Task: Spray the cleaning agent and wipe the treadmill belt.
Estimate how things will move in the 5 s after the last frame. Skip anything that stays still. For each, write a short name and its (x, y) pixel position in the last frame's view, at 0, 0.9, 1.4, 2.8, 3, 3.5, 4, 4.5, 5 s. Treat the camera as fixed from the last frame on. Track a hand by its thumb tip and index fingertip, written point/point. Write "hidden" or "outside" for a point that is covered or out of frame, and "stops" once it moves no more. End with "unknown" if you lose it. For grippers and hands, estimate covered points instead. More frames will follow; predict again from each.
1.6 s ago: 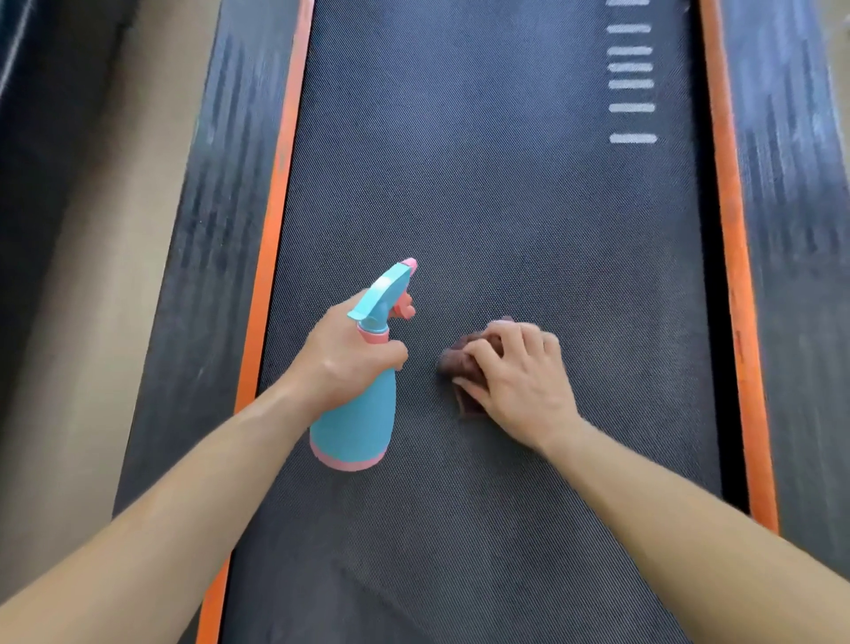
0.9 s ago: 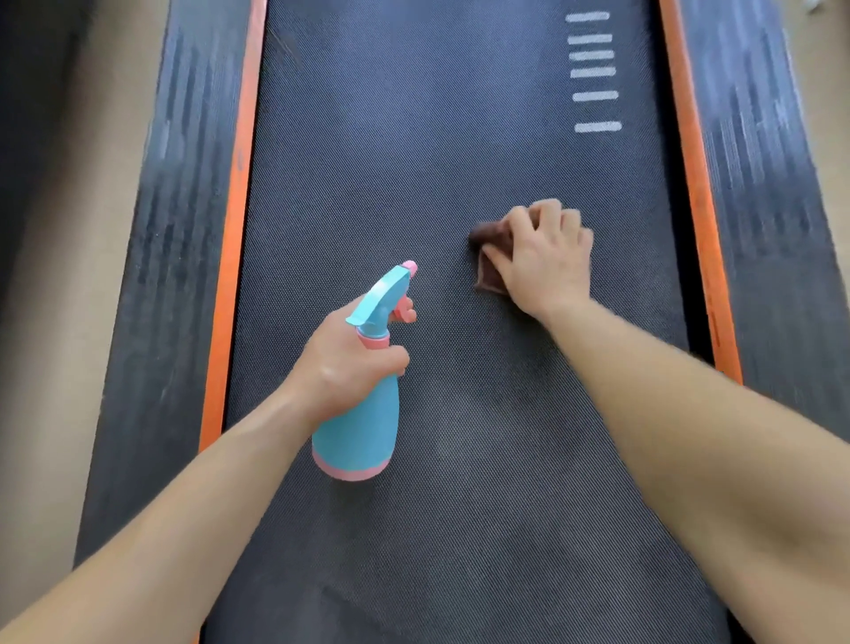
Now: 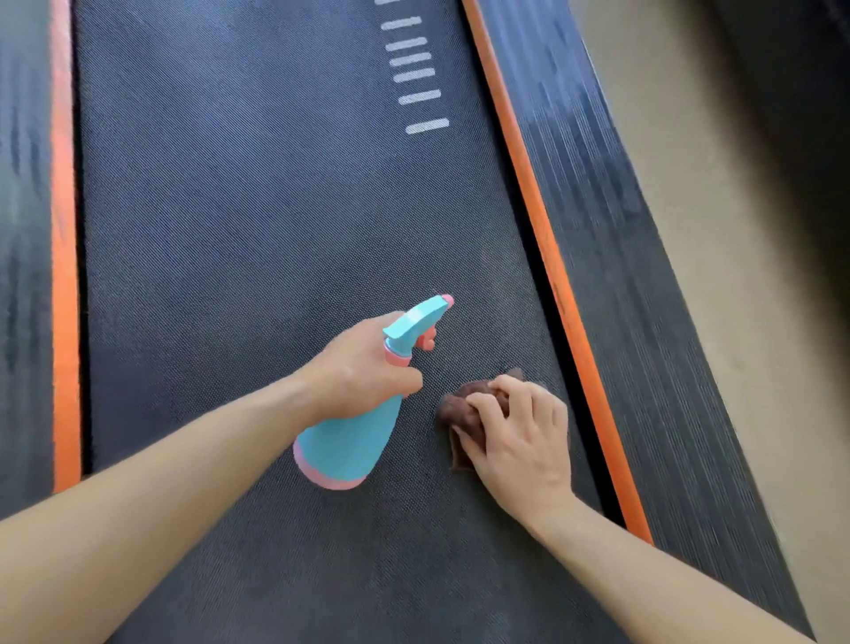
blue and pink spray bottle: (368, 402) (347, 440) (331, 375) (318, 391) (318, 378) (292, 404) (263, 437) (268, 459) (359, 488)
brown cloth: (481, 414) (491, 385) (486, 321) (497, 304) (476, 238) (435, 274) (396, 298) (400, 408) (499, 469)
left hand: (414, 382)/(428, 353) (393, 414)/(406, 376) (371, 350)/(382, 313) (354, 365)/(371, 321) (358, 355)/(370, 313) (335, 380)/(352, 330) (305, 409)/(321, 363) (306, 432)/(325, 390) (405, 475)/(434, 413)
right hand: (465, 425)/(481, 403) (472, 387)/(492, 368) (473, 316)/(496, 302) (486, 293)/(517, 285) (460, 230)/(491, 221) (417, 265)/(445, 250) (374, 288)/(400, 267) (384, 413)/(396, 385) (486, 471)/(497, 445)

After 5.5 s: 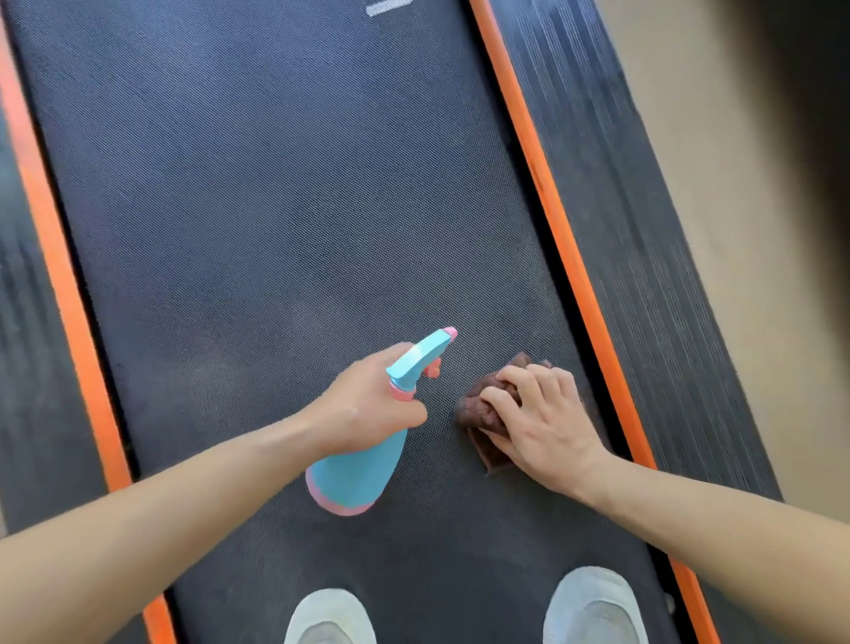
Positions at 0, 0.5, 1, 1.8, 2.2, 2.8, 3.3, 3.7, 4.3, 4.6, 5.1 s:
blue and pink spray bottle: (376, 433) (374, 440) (377, 415) (337, 368) (346, 348) (348, 395) (363, 396) (329, 524) (301, 590) (284, 596) (212, 624)
brown cloth: (501, 410) (501, 410) (500, 410) (479, 246) (478, 253) (474, 350) (472, 349) (476, 357) (469, 468) (466, 468) (378, 447)
left hand: (415, 408)/(437, 372) (413, 417)/(438, 385) (419, 387)/(426, 366) (374, 341)/(386, 301) (383, 323)/(397, 282) (383, 369)/(399, 326) (395, 380)/(415, 326) (368, 501)/(392, 421) (334, 553)/(336, 531) (319, 561)/(333, 506) (241, 576)/(246, 544)
right hand: (487, 417)/(494, 389) (481, 418)/(494, 391) (481, 417)/(493, 388) (465, 239)/(489, 224) (461, 240)/(484, 223) (456, 351)/(472, 332) (452, 351)/(469, 332) (452, 359)/(472, 340) (451, 463)/(476, 439) (449, 463)/(476, 439) (352, 445)/(373, 417)

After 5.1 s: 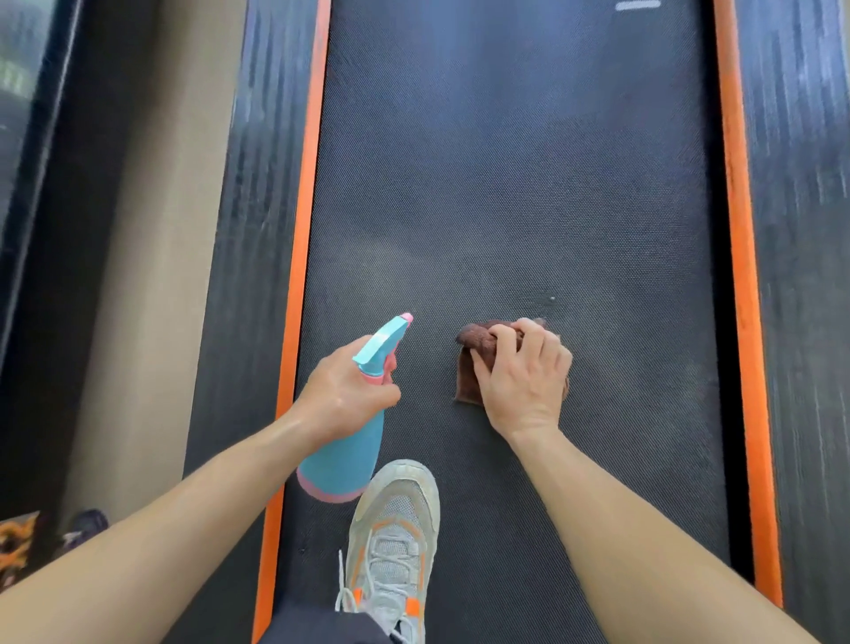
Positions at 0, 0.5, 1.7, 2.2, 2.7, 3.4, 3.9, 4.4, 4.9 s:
blue and pink spray bottle: (355, 418) (327, 425) (308, 421) (297, 460) (299, 471) (299, 473) (288, 447) (273, 431) (268, 425)
brown cloth: (499, 361) (494, 352) (435, 339) (430, 357) (430, 356) (432, 353) (392, 252) (365, 261) (362, 234)
left hand: (387, 392)/(393, 375) (363, 400)/(379, 360) (327, 393)/(318, 332) (319, 431)/(317, 415) (323, 439)/(321, 417) (326, 436)/(323, 419) (308, 417)/(307, 367) (296, 396)/(291, 363) (291, 387)/(289, 351)
right hand: (480, 349)/(502, 336) (475, 342)/(498, 326) (416, 337)/(437, 321) (410, 354)/(431, 334) (410, 354)/(431, 335) (413, 347)/(435, 328) (368, 247)/(393, 233) (344, 257)/(361, 238) (339, 233)/(356, 209)

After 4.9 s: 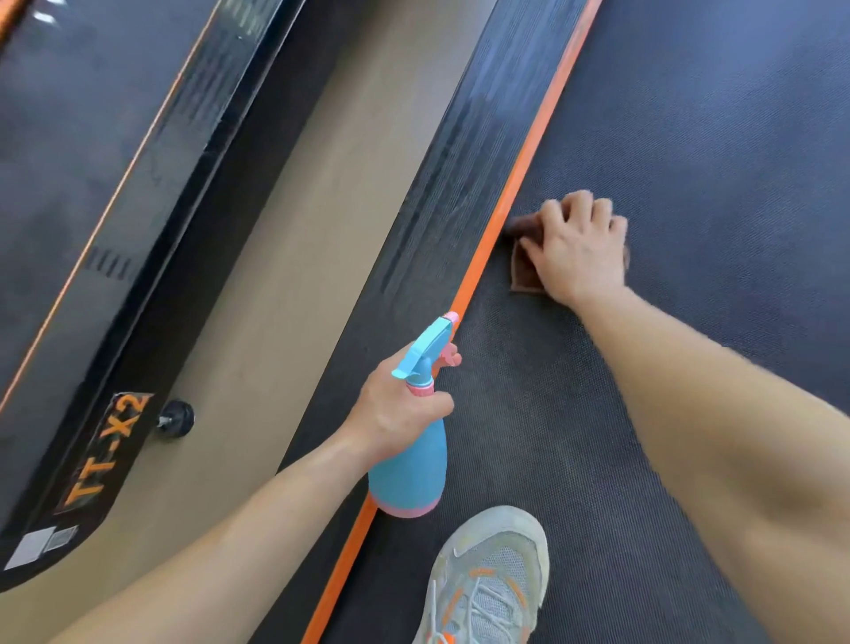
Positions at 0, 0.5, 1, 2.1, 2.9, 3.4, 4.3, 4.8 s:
blue and pink spray bottle: (413, 428) (415, 422) (412, 403) (418, 391) (479, 407) (537, 422) (604, 420) (620, 435)
brown cloth: (551, 251) (517, 367) (513, 312) (503, 356) (576, 416) (649, 403) (725, 456) (788, 468)
left hand: (446, 396)/(457, 358) (453, 393)/(453, 364) (451, 370)/(448, 341) (456, 361)/(452, 335) (529, 392)/(530, 356) (585, 412)/(608, 369) (655, 418)/(695, 378) (665, 432)/(718, 396)
right hand: (528, 242)/(555, 222) (500, 377)/(507, 350) (486, 325)/(493, 305) (485, 365)/(485, 341) (560, 421)/(559, 395) (633, 394)/(642, 374) (712, 451)/(726, 422) (770, 463)/(795, 436)

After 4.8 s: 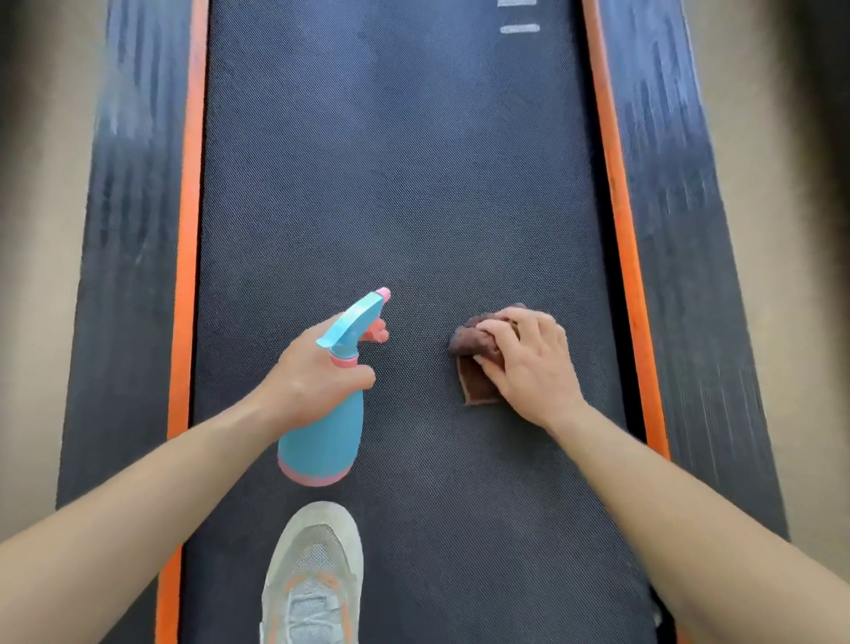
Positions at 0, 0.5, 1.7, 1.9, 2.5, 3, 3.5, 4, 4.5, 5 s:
blue and pink spray bottle: (331, 397) (393, 428) (372, 472) (377, 444) (389, 419) (387, 410) (362, 411) (344, 396) (285, 393) (287, 387)
brown cloth: (493, 353) (528, 437) (557, 435) (565, 354) (545, 364) (523, 349) (500, 374) (464, 388) (420, 372) (392, 397)
left hand: (368, 376)/(389, 329) (433, 416)/(466, 388) (420, 461)/(449, 437) (419, 429)/(450, 406) (434, 406)/(459, 379) (433, 398)/(458, 349) (405, 400)/(426, 364) (387, 387)/(405, 334) (324, 378)/(343, 331) (325, 372)/(339, 335)
right hand: (480, 356)/(488, 327) (515, 439)/(531, 414) (542, 425)/(566, 406) (554, 339)/(575, 323) (532, 360)/(551, 348) (506, 347)/(525, 332) (483, 372)/(499, 356) (450, 389)/(465, 369) (405, 375)/(414, 354) (377, 405)/(377, 384)

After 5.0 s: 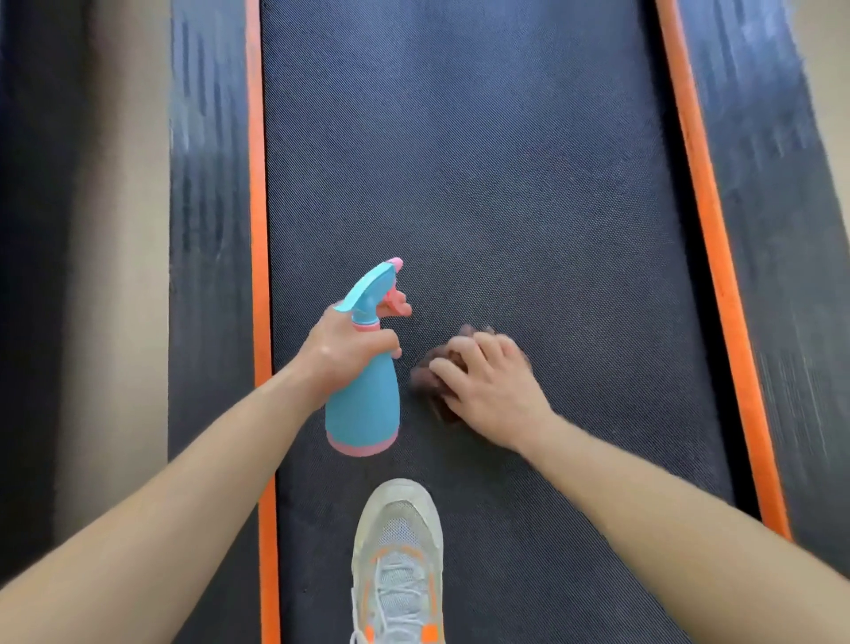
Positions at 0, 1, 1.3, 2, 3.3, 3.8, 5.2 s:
blue and pink spray bottle: (364, 368) (455, 379) (467, 386) (485, 347) (349, 462) (378, 425) outside
brown cloth: (460, 376) (591, 413) (618, 310) (643, 370) (541, 399) (537, 403) (531, 559)
left hand: (399, 351)/(409, 315) (492, 363)/(515, 313) (504, 374)/(535, 319) (526, 339)/(545, 297) (384, 437)/(405, 382) (418, 411)/(442, 345) (454, 619)/(459, 573)
right hand: (445, 384)/(444, 364) (579, 412)/(587, 388) (604, 308)/(625, 290) (629, 373)/(648, 355) (522, 403)/(530, 381) (521, 406)/(530, 379) (516, 555)/(536, 527)

